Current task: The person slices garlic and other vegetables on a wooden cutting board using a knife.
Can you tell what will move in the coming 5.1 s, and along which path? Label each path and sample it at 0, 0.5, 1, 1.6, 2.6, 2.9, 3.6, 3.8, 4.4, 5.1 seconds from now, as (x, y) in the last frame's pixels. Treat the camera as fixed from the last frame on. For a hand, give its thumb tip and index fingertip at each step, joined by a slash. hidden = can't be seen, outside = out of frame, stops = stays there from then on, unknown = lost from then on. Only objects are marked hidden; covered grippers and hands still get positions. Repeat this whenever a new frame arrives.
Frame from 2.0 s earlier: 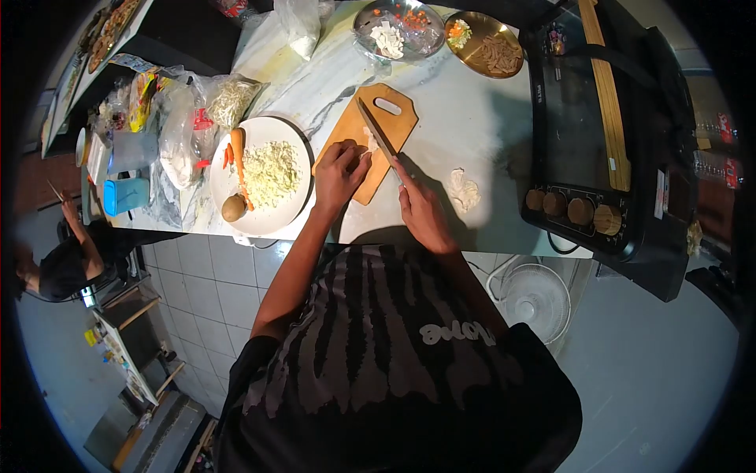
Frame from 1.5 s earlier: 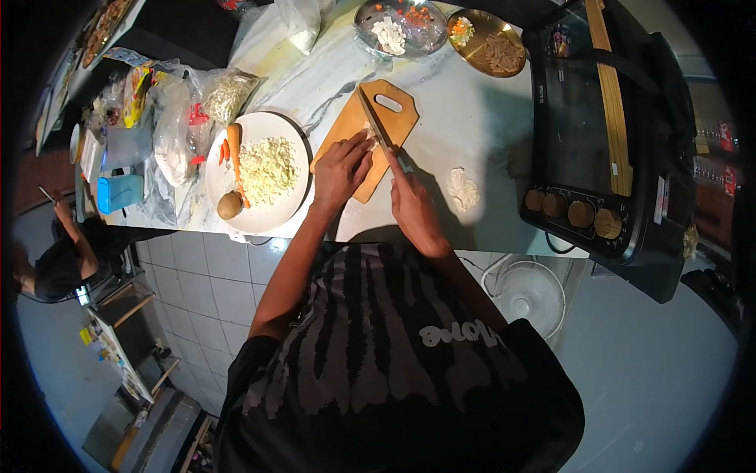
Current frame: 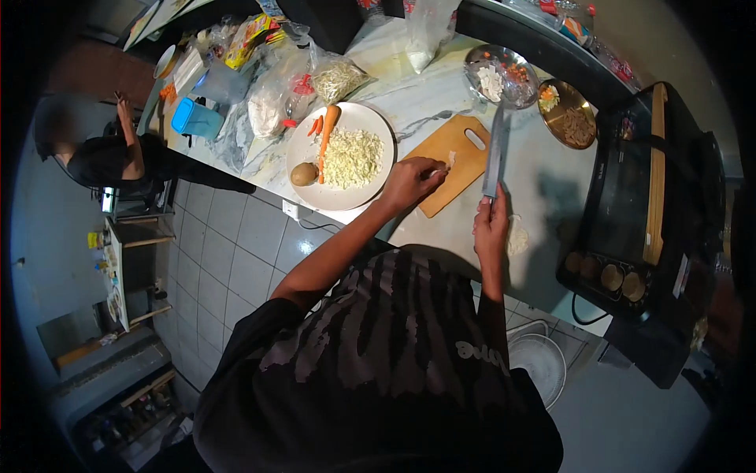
steel kitchen knife: (494, 168) (486, 152) (442, 139) (440, 129) (460, 165) (459, 158) (451, 196) (439, 199) (449, 222) (463, 200)
garlic clove: (444, 170) (445, 168) (430, 169) (417, 172) (423, 172) (417, 171) (416, 172) (419, 169) (423, 166) (418, 171)
left hand: (443, 174)/(441, 166) (441, 161)/(444, 157) (422, 169)/(422, 163) (414, 175)/(409, 167) (422, 169)/(420, 165) (413, 166)/(415, 164) (423, 175)/(422, 160) (423, 170)/(425, 158) stops
right hand: (484, 195)/(493, 180) (472, 180)/(481, 168) (437, 172)/(445, 155) (450, 159)/(455, 144) (459, 194)/(465, 183) (454, 188)/(459, 176) (446, 234)/(458, 214) (434, 245)/(448, 223) (436, 260)/(449, 243) (471, 237)/(474, 218)

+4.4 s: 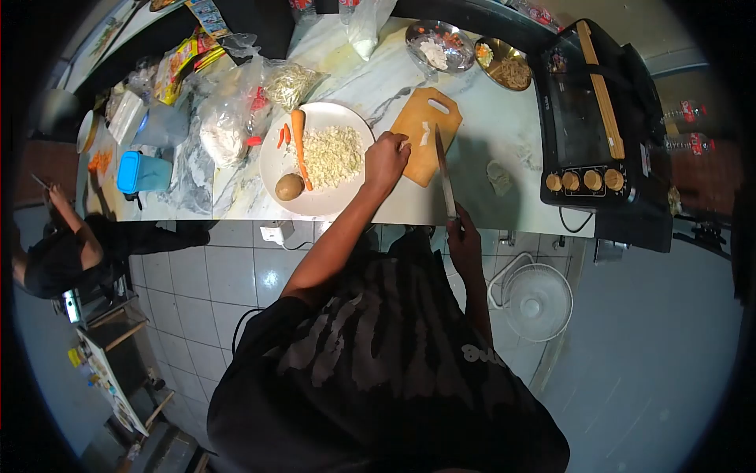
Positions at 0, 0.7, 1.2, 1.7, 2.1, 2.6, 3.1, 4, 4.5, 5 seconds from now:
steel kitchen knife: (446, 183) (452, 160) (450, 159) (434, 153) (432, 152) (419, 157) stops
left hand: (409, 144)/(404, 136) (409, 144)/(402, 135) (408, 143)/(401, 139) (403, 139)/(399, 137) (405, 155)/(403, 140) (400, 170)/(402, 140) stops
right hand: (449, 220)/(452, 202) (470, 190)/(464, 174) (469, 189)/(461, 162) (449, 190)/(445, 161) (454, 192)/(451, 167) (441, 196)/(436, 172) stops

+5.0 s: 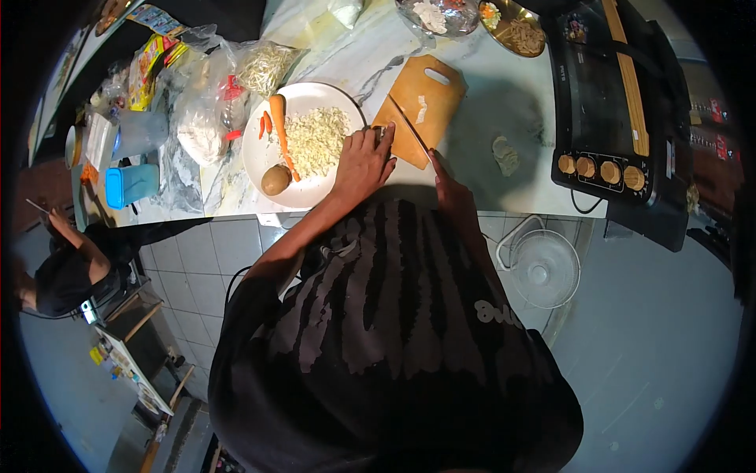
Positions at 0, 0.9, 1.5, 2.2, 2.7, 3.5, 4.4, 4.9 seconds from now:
left hand: (392, 159)/(390, 123) (389, 135)/(393, 121) (388, 127)/(387, 123) (388, 129)/(383, 126) (389, 131)/(383, 128) (394, 130)/(389, 125) (398, 134)/(388, 124) (391, 132)/(387, 123)
right hand: (437, 179)/(432, 151) (436, 180)/(429, 151) (437, 179)/(429, 155) (445, 163)/(431, 140) (449, 164)/(435, 139) (454, 172)/(443, 148) (453, 177)/(445, 154) (448, 171)/(436, 145)

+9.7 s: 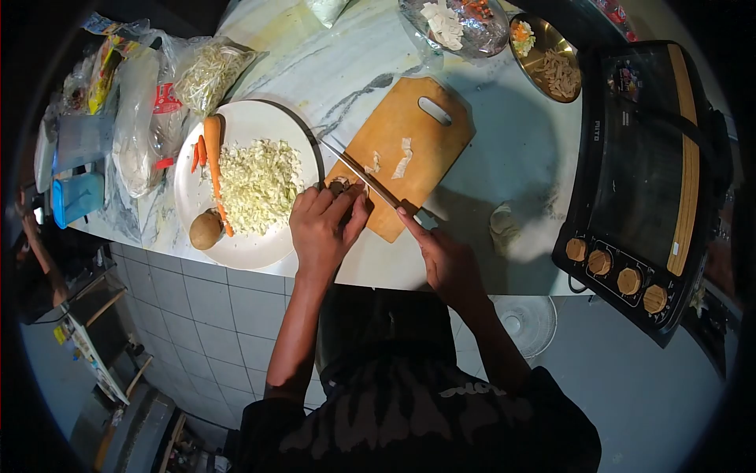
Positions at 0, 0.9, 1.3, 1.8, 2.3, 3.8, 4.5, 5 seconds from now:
steel kitchen knife: (376, 189) (377, 195) (387, 179) (374, 197) (374, 192) (381, 192) (371, 205) (390, 188)
left hand: (359, 195)/(359, 183) (360, 192)/(357, 184) (361, 194)/(357, 185) (363, 199)/(358, 191) (361, 195)/(357, 193) (360, 197)/(352, 194) (357, 212)/(355, 195) (362, 207)/(359, 190)

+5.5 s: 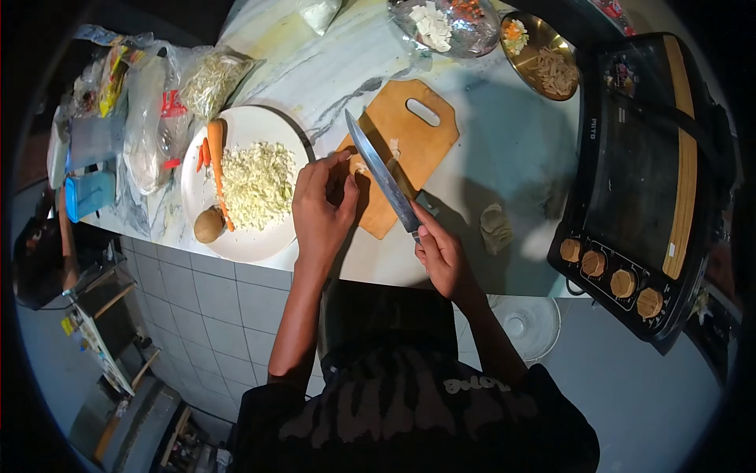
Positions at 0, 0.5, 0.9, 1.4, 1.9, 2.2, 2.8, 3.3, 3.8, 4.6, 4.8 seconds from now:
steel kitchen knife: (391, 189) (396, 199) (380, 208) (312, 240) (300, 235) (304, 239) (305, 268) (332, 260) (357, 248) (335, 208) (278, 216)
sliced garlic pieces: (360, 166) (369, 161) (366, 163) (274, 170) hidden hidden hidden hidden hidden hidden hidden
brown potato: (209, 225) (209, 225) (209, 225) (209, 225) (209, 225) (209, 225) (209, 225) (209, 225) (209, 225) (196, 223) (210, 190)
left hand: (351, 176)/(343, 156) (370, 168)/(364, 150) (360, 166)/(365, 153) (271, 186)/(269, 170) (240, 193)/(236, 173) (229, 183)/(243, 155) (208, 196)/(249, 196) (228, 208)/(266, 203) (263, 207)/(272, 183) (208, 216)/(178, 211) (201, 195)/(204, 176)
right hand: (419, 228)/(410, 200) (409, 248)/(415, 210) (389, 250)/(400, 214) (326, 267)/(322, 224) (320, 269)/(313, 227) (325, 266)/(313, 240) (314, 282)/(311, 282) (345, 270)/(339, 270) (374, 264)/(359, 260) (370, 230)/(349, 205) (320, 234)/(303, 206)

